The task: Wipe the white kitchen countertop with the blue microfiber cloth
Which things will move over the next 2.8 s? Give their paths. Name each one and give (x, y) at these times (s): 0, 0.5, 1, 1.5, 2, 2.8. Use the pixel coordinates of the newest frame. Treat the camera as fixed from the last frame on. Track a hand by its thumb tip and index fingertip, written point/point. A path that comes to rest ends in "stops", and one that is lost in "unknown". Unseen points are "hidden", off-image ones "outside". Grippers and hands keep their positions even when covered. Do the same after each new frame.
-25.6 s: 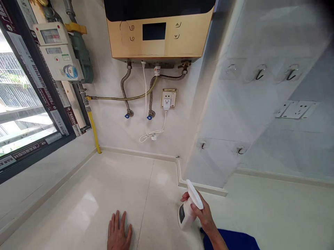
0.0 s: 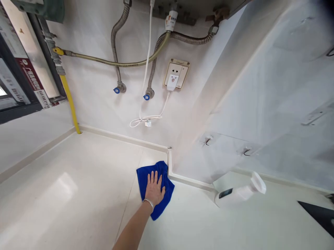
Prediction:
blue microfiber cloth: (155, 188) (161, 218) (161, 236) outside outside outside
left hand: (164, 187)/(162, 175) (168, 217)/(168, 200) (168, 235)/(170, 216) outside/(162, 243) outside outside

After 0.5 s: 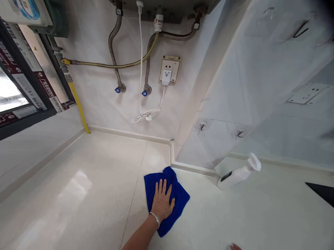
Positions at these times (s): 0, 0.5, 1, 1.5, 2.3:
blue microfiber cloth: (166, 200) (167, 213) (162, 234) (128, 249) (104, 246)
left hand: (173, 199)/(172, 184) (173, 213)/(174, 197) (164, 236)/(167, 218) outside/(128, 232) (120, 234)/(102, 225)

